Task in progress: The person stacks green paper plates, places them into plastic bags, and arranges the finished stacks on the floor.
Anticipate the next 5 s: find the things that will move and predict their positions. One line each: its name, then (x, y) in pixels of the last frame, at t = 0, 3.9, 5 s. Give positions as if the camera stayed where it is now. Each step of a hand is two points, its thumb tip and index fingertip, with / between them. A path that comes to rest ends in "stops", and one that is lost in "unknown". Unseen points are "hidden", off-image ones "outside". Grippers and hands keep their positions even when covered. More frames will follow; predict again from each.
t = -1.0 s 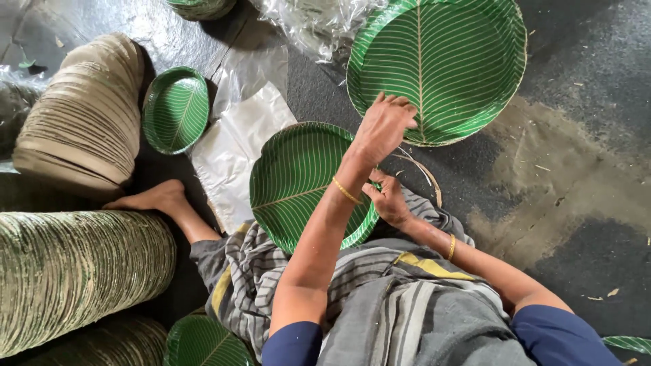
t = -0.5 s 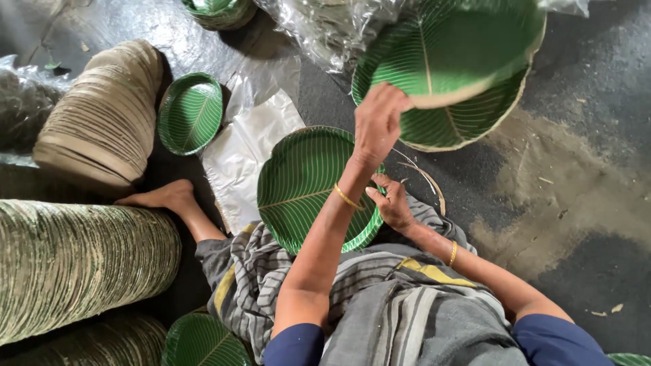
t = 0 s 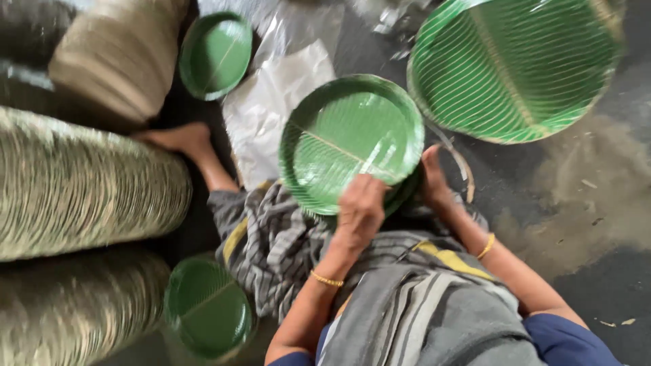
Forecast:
stack of green paper plates: (392, 198) (345, 166) (335, 181)
left hand: (383, 188)/(383, 188) (217, 330)/(212, 329) (348, 289)/(342, 276)
right hand: (427, 148)/(407, 147) (407, 145)/(404, 158) (436, 154)/(412, 156)

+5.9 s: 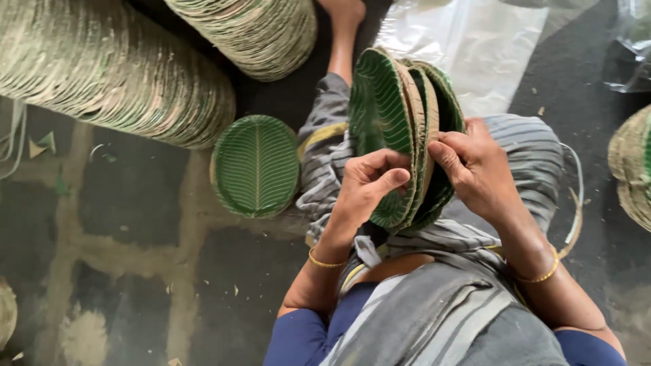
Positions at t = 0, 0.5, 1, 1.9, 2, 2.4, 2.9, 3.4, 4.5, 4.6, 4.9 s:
stack of green paper plates: (405, 137) (396, 139) (394, 144) (393, 148) (393, 148) (406, 152) (404, 144) (403, 149) (456, 145) (475, 142) (547, 147)
left hand: (408, 174)/(412, 171) (392, 171)/(399, 155) (397, 177)/(403, 163) (405, 182)/(406, 160) (405, 184)/(406, 163) (322, 178)/(322, 159) (423, 194)/(413, 159) (405, 190)/(402, 160) (439, 170)/(435, 137) (439, 164)/(435, 131) (464, 197)/(476, 191)
right hand: (432, 149)/(433, 150) (413, 167)/(418, 142) (400, 197)/(422, 159) (402, 212)/(425, 160) (403, 211)/(425, 161) (425, 186)/(430, 161) (428, 175)/(430, 157) (423, 191)/(431, 160) (498, 165)/(504, 134) (527, 170)/(532, 135) outside/(624, 143)

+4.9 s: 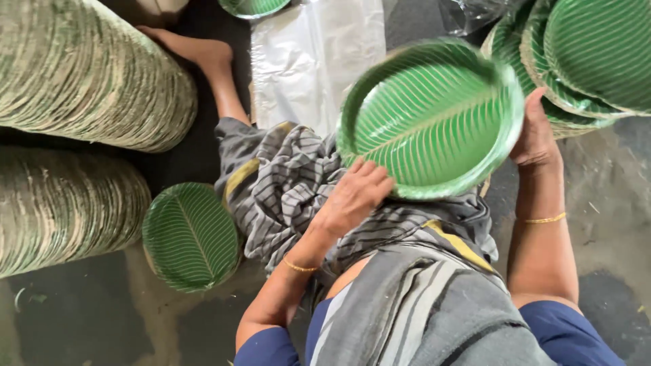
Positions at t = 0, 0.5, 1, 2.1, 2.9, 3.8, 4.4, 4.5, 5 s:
stack of green paper plates: (429, 120) (419, 114) (413, 118) (413, 141) (424, 122) (415, 127) (413, 135) (410, 134) (426, 138)
left hand: (379, 192)/(386, 183) (440, 146)/(421, 98) (423, 142)/(402, 94) (352, 124)/(343, 121) (366, 109)/(365, 117) (361, 117)/(358, 124) (356, 109)/(347, 121) (360, 95)/(353, 109) (358, 129)/(355, 135)
right hand: (517, 96)/(491, 91) (470, 114)/(476, 96) (482, 98)/(473, 101) (411, 129)/(429, 79) (382, 148)/(386, 87) (376, 158)/(373, 101) (351, 173)/(356, 115) (353, 179)/(353, 119) (370, 156)/(382, 107)

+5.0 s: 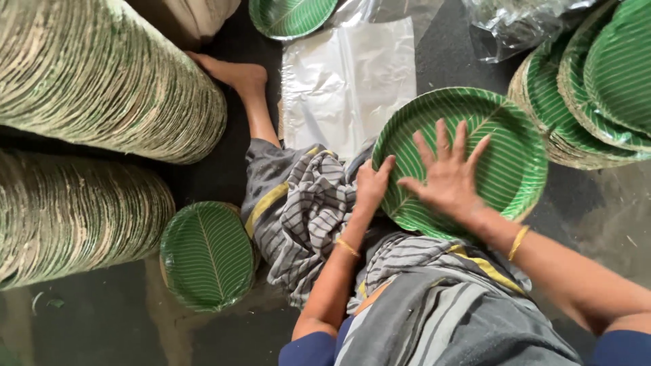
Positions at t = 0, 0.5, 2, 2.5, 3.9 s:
stack of green paper plates: (460, 163) (460, 155) (376, 177) (371, 177) (465, 148)
left hand: (390, 151)/(384, 156) (404, 125)/(397, 133) (383, 210)/(382, 206) (386, 215)/(379, 206) (404, 129)/(382, 114)
right hand: (403, 179)/(416, 131) (408, 196)/(417, 140) (376, 111)/(359, 105) (368, 117)/(354, 105) (514, 157)/(522, 116)

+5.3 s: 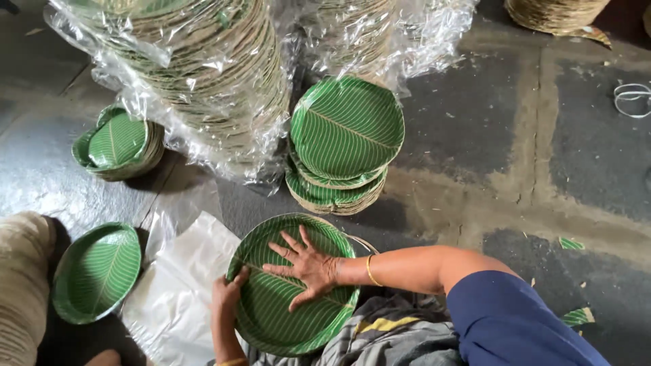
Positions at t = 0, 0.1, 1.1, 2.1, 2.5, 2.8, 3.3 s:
stack of green paper plates: (293, 284) (296, 272) (291, 258) (279, 263) (275, 264) (273, 265) (277, 270)
clear plastic bag: (183, 290) (183, 290) (183, 290) (183, 290) (198, 263) (185, 250) (230, 301)
left hand: (245, 272)/(245, 281) (246, 272)/(244, 281) (245, 283)/(245, 291) (229, 259)/(234, 267) (240, 263)/(239, 263) (164, 281)/(168, 280) (299, 298)/(286, 289)
right hand: (292, 309)/(265, 265) (297, 295)/(266, 255) (287, 287)/(259, 255) (272, 319)/(246, 272) (269, 321)/(244, 274) (267, 322)/(239, 277) (298, 220)/(273, 243)

